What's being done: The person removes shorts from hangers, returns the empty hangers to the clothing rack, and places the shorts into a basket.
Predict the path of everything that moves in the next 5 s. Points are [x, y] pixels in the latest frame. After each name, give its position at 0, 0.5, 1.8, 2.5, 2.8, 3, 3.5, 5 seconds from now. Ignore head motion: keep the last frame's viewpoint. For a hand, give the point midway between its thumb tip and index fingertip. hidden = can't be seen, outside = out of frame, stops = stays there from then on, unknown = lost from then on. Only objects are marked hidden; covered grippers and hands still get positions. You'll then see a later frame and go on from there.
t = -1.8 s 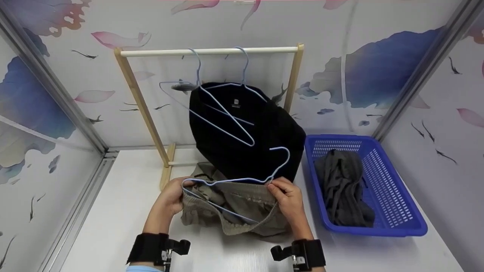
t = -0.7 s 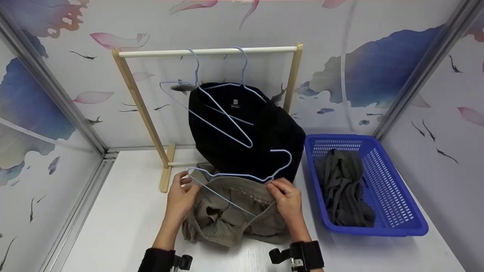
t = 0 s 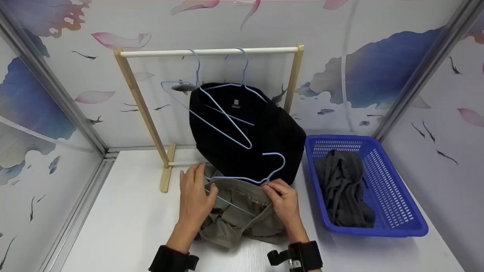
light blue wire hanger: [244, 193] [242, 196] [241, 201] [235, 197] [234, 197] [234, 196] [230, 192] [230, 187]
left hand: [214, 174] [234, 179] [244, 188] [234, 183] [232, 182] [232, 181] [229, 179] [229, 177]
right hand: [267, 187] [263, 190] [264, 187] [272, 187] [275, 187] [277, 188] [283, 190] [288, 192]

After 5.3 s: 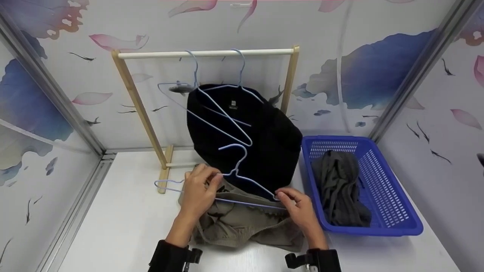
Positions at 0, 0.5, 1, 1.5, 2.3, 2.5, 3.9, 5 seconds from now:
light blue wire hanger: [228, 187] [229, 188] [230, 188] [231, 181] [231, 171] [231, 168] [219, 129] [200, 108]
left hand: [227, 176] [227, 174] [227, 173] [220, 169] [211, 181] [210, 183] [204, 193] [205, 189]
right hand: [281, 194] [276, 205] [276, 205] [275, 203] [276, 197] [276, 195] [263, 165] [240, 137]

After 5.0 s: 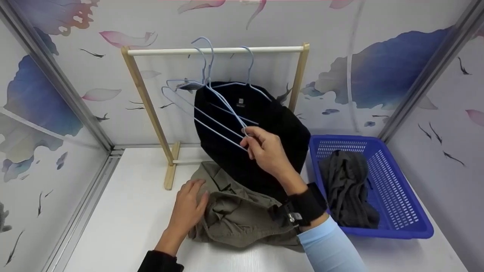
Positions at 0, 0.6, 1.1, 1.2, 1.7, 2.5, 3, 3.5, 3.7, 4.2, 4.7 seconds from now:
left hand: [211, 186] [213, 178] [215, 176] [215, 177] [215, 179] [218, 182] [220, 183] [222, 183] [221, 184] [221, 187] [219, 191]
right hand: [248, 135] [238, 131] [236, 132] [236, 133] [238, 135] [256, 154] [268, 163] [275, 174] [276, 178] [277, 185] [268, 198]

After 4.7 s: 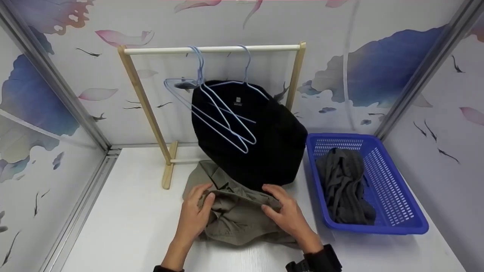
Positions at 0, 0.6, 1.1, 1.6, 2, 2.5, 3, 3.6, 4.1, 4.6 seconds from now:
khaki shorts: [240, 212] [239, 210] [239, 211] [239, 208] [238, 206] [237, 205] [241, 208] [244, 214] [256, 210] [273, 202]
left hand: [217, 189] [216, 193] [217, 194] [216, 194] [215, 195] [213, 195] [212, 194] [213, 194] [217, 193] [227, 193]
right hand: [266, 196] [245, 215] [238, 221] [238, 215] [244, 205] [249, 203] [258, 198] [267, 192] [282, 185] [304, 179]

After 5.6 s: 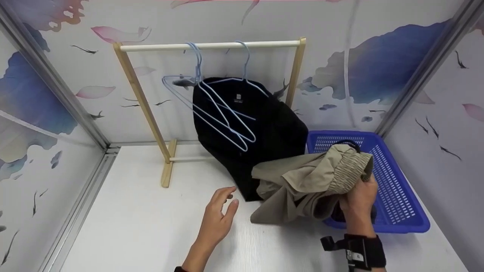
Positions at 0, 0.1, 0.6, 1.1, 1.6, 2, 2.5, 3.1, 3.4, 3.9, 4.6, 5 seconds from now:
khaki shorts: [316, 182] [322, 181] [340, 179] [350, 179] [357, 183] [359, 185] [353, 183] [350, 189] [351, 192] [352, 194] [353, 194] [361, 192]
left hand: [241, 192] [241, 192] [240, 192] [240, 192] [239, 192] [239, 192] [240, 193] [241, 193] [245, 195] [252, 197] stops
right hand: [354, 160] [358, 160] [378, 161] [398, 171] [411, 183] [405, 183] [377, 180] [362, 182] [354, 187] [348, 193] [347, 189] [336, 179]

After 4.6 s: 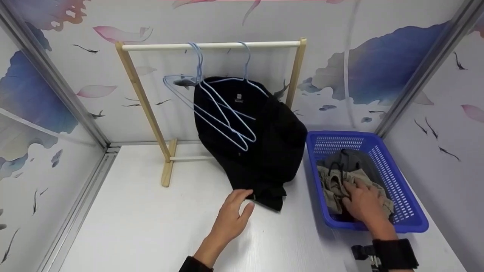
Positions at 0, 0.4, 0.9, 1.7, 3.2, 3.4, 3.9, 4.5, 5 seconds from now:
khaki shorts: [352, 193] [361, 189] stops
black shorts: [250, 138] [250, 138] [250, 138] [251, 137] [254, 136] [258, 135] [266, 133] [272, 136] [276, 142]
light blue wire hanger: [245, 89] [245, 89] [245, 89] [245, 90] [252, 88] [258, 87] [271, 88] [279, 92] [286, 104]
left hand: [256, 197] [255, 196] [253, 193] [256, 186] [262, 172] [263, 169] stops
right hand: [347, 189] [336, 179] [318, 151] [298, 123] [304, 124] [310, 126] [322, 131] [328, 137] [329, 153]

